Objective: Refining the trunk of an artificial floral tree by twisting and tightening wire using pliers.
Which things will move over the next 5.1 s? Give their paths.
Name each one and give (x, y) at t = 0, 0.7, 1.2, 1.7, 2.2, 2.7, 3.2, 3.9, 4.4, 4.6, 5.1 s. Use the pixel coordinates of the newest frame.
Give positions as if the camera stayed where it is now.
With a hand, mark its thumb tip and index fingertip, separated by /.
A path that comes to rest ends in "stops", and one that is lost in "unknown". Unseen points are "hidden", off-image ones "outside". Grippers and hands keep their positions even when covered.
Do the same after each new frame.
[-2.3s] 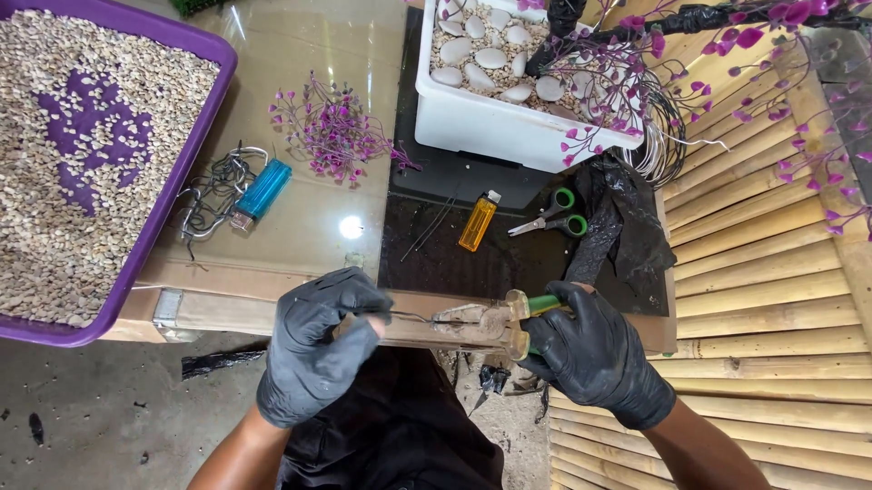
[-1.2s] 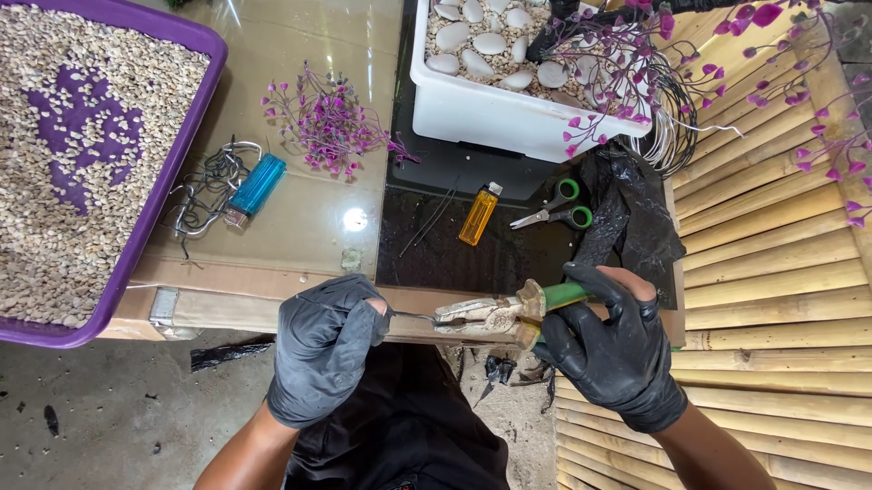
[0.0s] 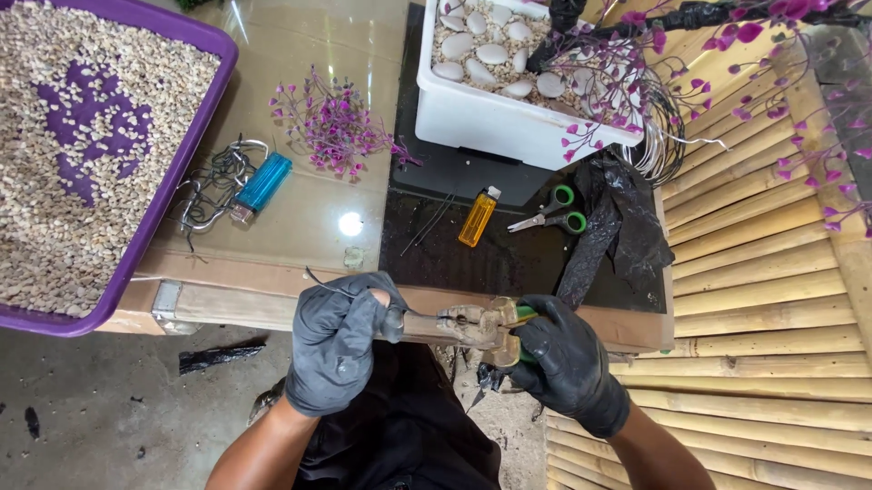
green-handled pliers: (499, 331) (475, 340) (493, 337) (488, 335) (493, 333) (488, 336) (482, 336) (486, 341) (496, 350) (503, 350) (518, 349)
thin black wire piece: (381, 302) (375, 287) (376, 306) (372, 305) (379, 304) (378, 309) (381, 300) (376, 315) (387, 313) (400, 309) (409, 318)
left hand: (373, 298)/(391, 323) (379, 276)/(390, 304) (377, 295)/(375, 336) (376, 288)/(367, 338) (382, 285)/(372, 335) (433, 306)/(423, 304) (423, 289)/(414, 289) (417, 303)/(415, 310) (435, 307)/(427, 323) (447, 306)/(433, 325) (453, 312)/(447, 327)
right hand: (510, 373)/(516, 332) (473, 361)/(478, 344) (487, 375)/(500, 345) (491, 367)/(502, 346) (492, 362)/(502, 339) (488, 368)/(497, 333) (486, 365)/(492, 340) (488, 376)/(498, 346) (494, 386)/(517, 361) (500, 388)/(527, 356) (515, 389)/(531, 358)

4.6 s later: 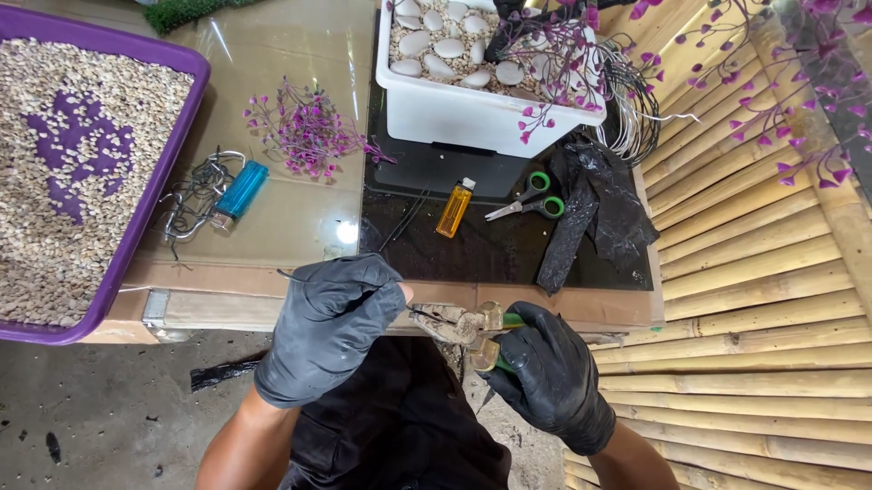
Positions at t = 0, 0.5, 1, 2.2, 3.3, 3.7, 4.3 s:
green-handled pliers: (482, 333) (496, 331) (484, 337) (493, 303) (472, 306) (484, 306) (487, 309)
thin black wire piece: (365, 293) (372, 299) (361, 306) (412, 271) (472, 252) (485, 250) (489, 253)
left hand: (410, 287)/(399, 307) (415, 291)/(411, 307) (397, 292)/(397, 305) (406, 262)/(391, 254) (408, 279)/(411, 258) (398, 281)/(418, 259) (390, 286)/(424, 263)
right hand: (481, 371)/(505, 338) (494, 370)/(509, 339) (484, 372)/(498, 345) (501, 333)/(518, 312) (468, 316)/(473, 304) (476, 321)/(479, 308) (484, 319)/(489, 312)

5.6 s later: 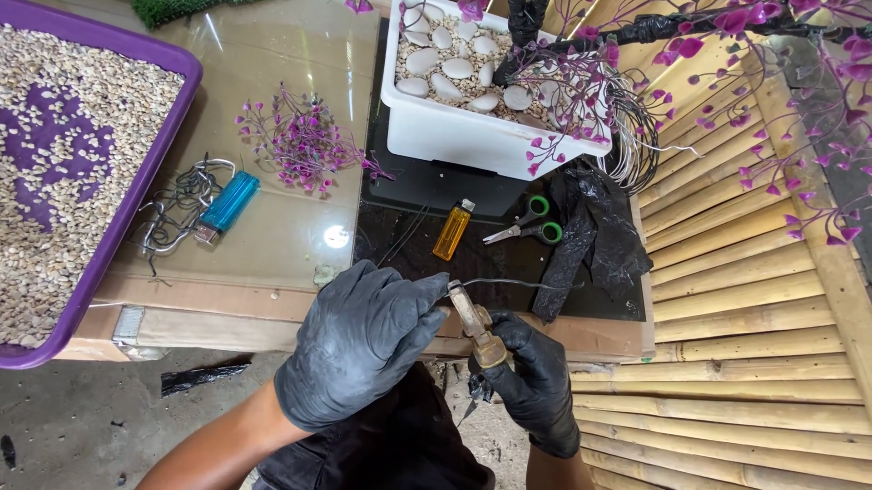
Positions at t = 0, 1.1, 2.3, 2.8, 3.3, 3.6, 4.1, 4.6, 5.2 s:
thin black wire piece: (474, 280) (469, 279) (467, 282) (460, 290) (456, 280) (451, 292) (460, 291) stops
left hand: (436, 309)/(441, 280) (407, 298)/(439, 277) (411, 309)/(428, 289) (408, 313)/(419, 301) (423, 309)/(428, 284) (412, 310)/(427, 284) (413, 308)/(427, 286) (419, 310)/(421, 295) (415, 318)/(419, 307)
right hand: (480, 347)/(477, 344) (486, 348)/(478, 344) (474, 351)/(476, 353) (472, 358)/(470, 356) (477, 353)/(477, 349) (475, 357)/(476, 352) (478, 359)/(480, 358) (477, 357)/(477, 362) (475, 356)/(474, 361)

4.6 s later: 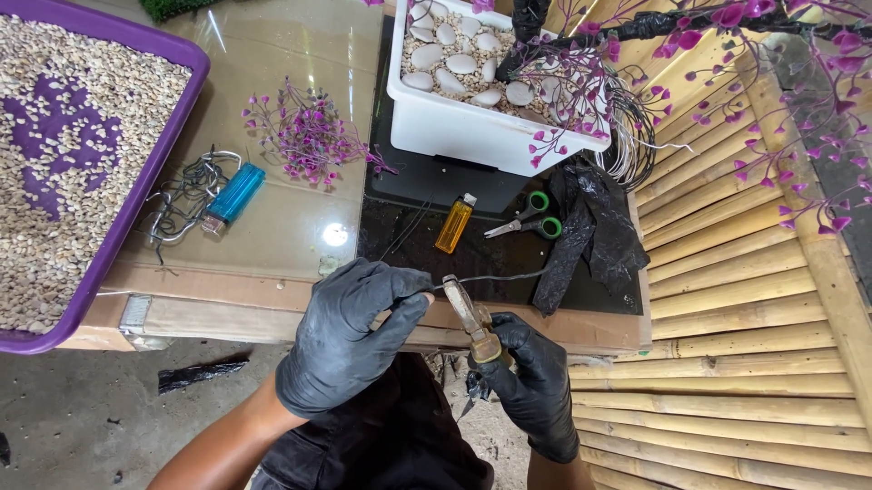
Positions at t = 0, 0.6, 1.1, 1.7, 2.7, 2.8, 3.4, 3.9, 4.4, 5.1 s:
left hand: (423, 296)/(424, 281) (419, 303)/(423, 293) (403, 294)/(411, 296) (411, 293)/(421, 294) (419, 298)/(431, 288) (423, 300)/(435, 287) (427, 299)/(428, 284) (423, 294)/(431, 287) (417, 294)/(433, 288) (418, 290)/(428, 278)

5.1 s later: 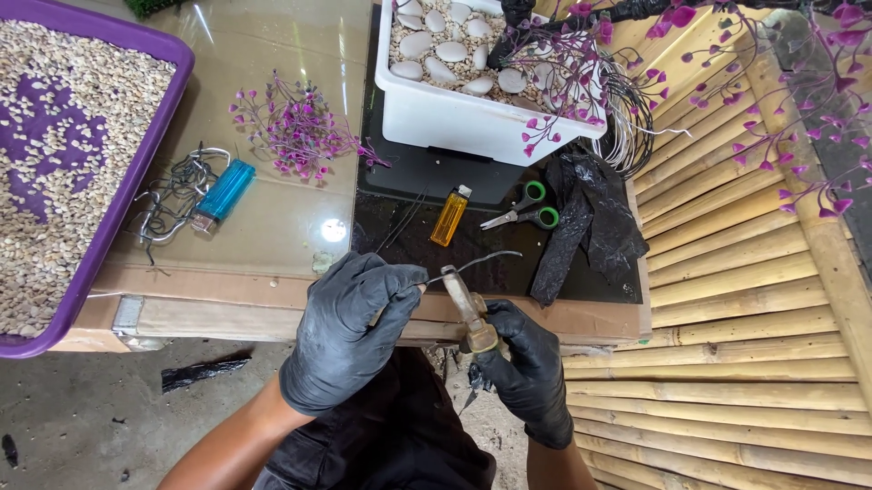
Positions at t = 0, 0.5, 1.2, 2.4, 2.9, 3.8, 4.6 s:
thin black wire piece: (454, 271) (451, 279) (452, 275) (448, 281) (445, 280) stops
left hand: (412, 284)/(421, 273) (416, 286)/(430, 274) (419, 295)/(430, 288) (415, 285)/(429, 278) (411, 285)/(410, 280) (415, 287)/(422, 276) (422, 291)/(424, 272)

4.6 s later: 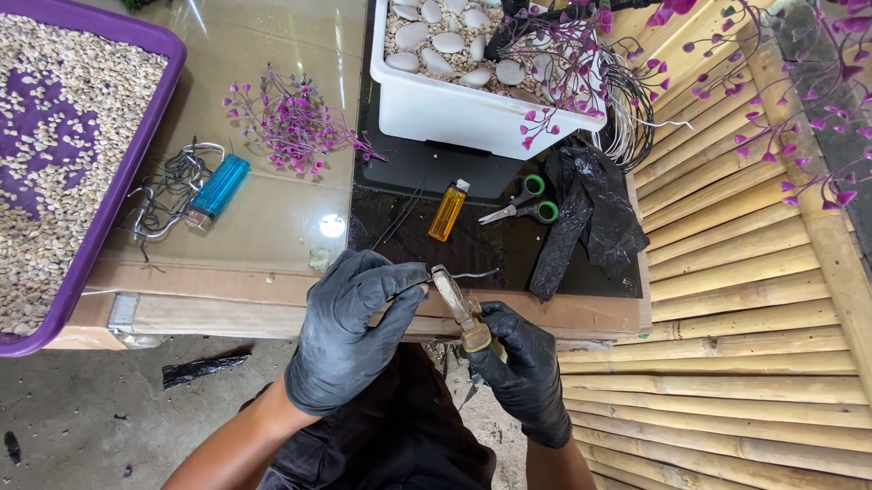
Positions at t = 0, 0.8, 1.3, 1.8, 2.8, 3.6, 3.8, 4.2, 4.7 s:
left hand: (419, 287)/(421, 268) (414, 285)/(417, 275) (398, 283)/(423, 276) (413, 288)/(427, 268) (412, 278)/(417, 264) (410, 274)/(418, 266) (412, 276)/(400, 268) (411, 274)/(420, 262) (408, 266)/(417, 260)

